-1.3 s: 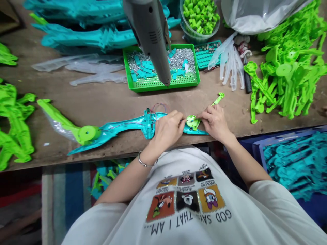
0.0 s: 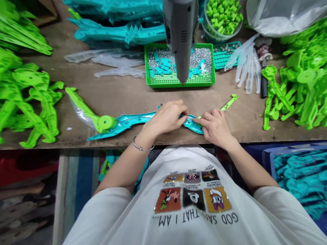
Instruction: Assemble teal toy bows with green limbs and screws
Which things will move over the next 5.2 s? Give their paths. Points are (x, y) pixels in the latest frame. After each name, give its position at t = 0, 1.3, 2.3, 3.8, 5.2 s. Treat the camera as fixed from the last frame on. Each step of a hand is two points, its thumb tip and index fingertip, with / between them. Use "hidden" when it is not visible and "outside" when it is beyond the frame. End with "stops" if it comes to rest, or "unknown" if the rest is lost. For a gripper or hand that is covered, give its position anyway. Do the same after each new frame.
teal toy bow body: (152, 120) (156, 119) (130, 118) stops
green ribbed limb half: (220, 111) (218, 112) (195, 124) (191, 122) (203, 115)
clear plastic blade insert: hidden hidden (244, 68) (197, 125) (202, 120)
left hand: (186, 115)/(187, 117) (188, 116)/(189, 110) (157, 118)/(161, 110) (164, 134)/(164, 126) (189, 132)/(196, 120)
right hand: (203, 124)/(192, 119) (201, 125)/(190, 122) (250, 80)/(260, 73) (195, 127)/(199, 125) (210, 108)/(217, 112)

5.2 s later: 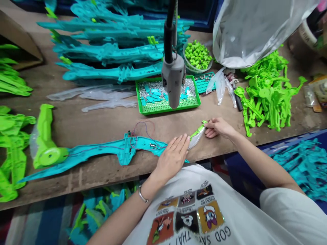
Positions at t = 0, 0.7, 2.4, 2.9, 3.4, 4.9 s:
green ribbed limb half: (196, 133) (190, 139) (189, 138) (190, 140) (187, 143) hidden
clear plastic blade insert: (197, 138) (192, 144) (192, 144) (192, 144) (192, 144) (196, 140)
green smooth limb cover: hidden hidden hidden hidden (219, 130) (194, 135)
left hand: (186, 151)/(191, 138) (177, 159)/(179, 148) (176, 161)/(173, 151) (169, 157)/(168, 149) (190, 166)/(173, 149) (190, 149)/(190, 137)
right hand: (201, 125)/(207, 128) (231, 101)/(227, 98) unknown

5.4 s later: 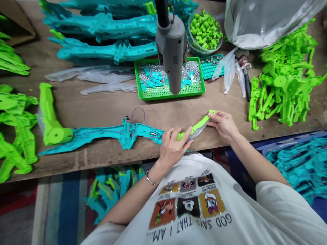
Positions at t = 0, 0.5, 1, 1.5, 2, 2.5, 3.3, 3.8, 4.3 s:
clear plastic blade insert: (198, 130) (194, 135) (196, 134) (197, 130) (199, 122) (199, 124) (183, 125) stops
green smooth limb cover: (197, 126) (195, 127) (196, 127) (195, 125) (192, 121) (191, 123) (182, 119) (176, 121) (176, 121)
gray electric screwdriver: (172, 52) (172, 52) (172, 52) (172, 52) (172, 52) (172, 52) (172, 52) (185, 38) hidden
left hand: (190, 141)/(191, 129) (184, 136)/(183, 115) (183, 144)/(181, 136) (177, 137)/(178, 132) (181, 129)/(178, 130) (180, 136)/(176, 132) (166, 129)/(169, 125) (160, 98)/(165, 98) (180, 78)/(185, 76)
right hand: (208, 114)/(210, 114) (196, 124)/(200, 120) (198, 123)/(203, 118) (191, 125)/(196, 120) (177, 136)/(183, 132) (178, 137)/(186, 136) (183, 122)/(186, 123) (169, 73)/(172, 49) unknown

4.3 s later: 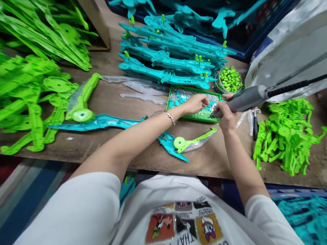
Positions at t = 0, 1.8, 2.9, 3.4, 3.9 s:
gray electric screwdriver: hidden hidden (232, 101) (224, 116) (216, 132)
left hand: (203, 106)/(208, 106) (186, 160)/(185, 143) (183, 157)/(185, 142) (184, 157)/(185, 143) (185, 159)/(185, 142)

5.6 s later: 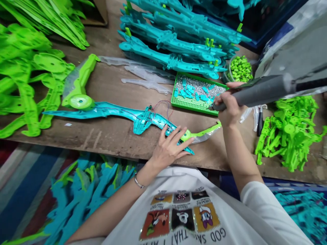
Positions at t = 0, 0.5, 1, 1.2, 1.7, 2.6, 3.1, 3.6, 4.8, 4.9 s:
teal toy bow body: (143, 120) (143, 120) (143, 120) (143, 120) (144, 120) (172, 141) stops
clear plastic blade insert: (204, 137) (204, 137) (204, 137) (204, 137) (204, 137) (230, 140) (227, 143) stops
green smooth limb cover: (202, 133) (202, 133) (202, 133) (202, 133) (202, 133) (227, 137) (225, 140) stops
gray electric screwdriver: (260, 91) (269, 115) (257, 113) (253, 111) (238, 94) (232, 86) stops
red and blue wires with small switch: (162, 107) (162, 107) (162, 107) (162, 107) (162, 107) (162, 107) (162, 107) (181, 126) (173, 145) (172, 145)
left hand: (189, 151)/(193, 139) (188, 150)/(193, 139) (188, 151)/(194, 139) (190, 152)/(194, 139) (149, 136)/(143, 125) (176, 126)/(173, 125) (176, 132)/(176, 131) (175, 136)/(174, 132) (179, 134)/(180, 133) (177, 134)/(178, 134)
right hand: (224, 92)/(226, 91) (240, 112)/(245, 109) (230, 114)/(234, 113) (228, 115)/(231, 110) (212, 109)/(228, 98) (205, 144)/(204, 143) (185, 150)/(185, 149) (184, 139)/(183, 138) (177, 154)/(178, 147) (179, 155)/(180, 148)

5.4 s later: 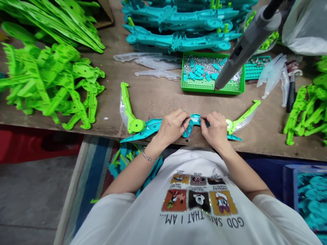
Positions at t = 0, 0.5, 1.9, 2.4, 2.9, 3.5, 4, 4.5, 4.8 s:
red and blue wires with small switch: (191, 129) (191, 128) (191, 124) (194, 118) (190, 114) (188, 113) (191, 116) (194, 114) (193, 114)
left hand: (188, 119)/(189, 120) (192, 120)/(193, 120) (189, 123)/(190, 121) (191, 124)/(191, 118) (191, 126)/(191, 128) (191, 125)/(191, 125) (195, 126)/(195, 126) (198, 123)/(197, 122) (198, 123)/(194, 122)
right hand: (202, 119)/(201, 120) (202, 118)/(200, 118) (196, 127)/(193, 122) (199, 119)/(194, 110) (194, 115)/(188, 109) (195, 111)/(183, 102) (197, 117)/(190, 109) (201, 119)/(197, 109) (201, 119)/(196, 117)

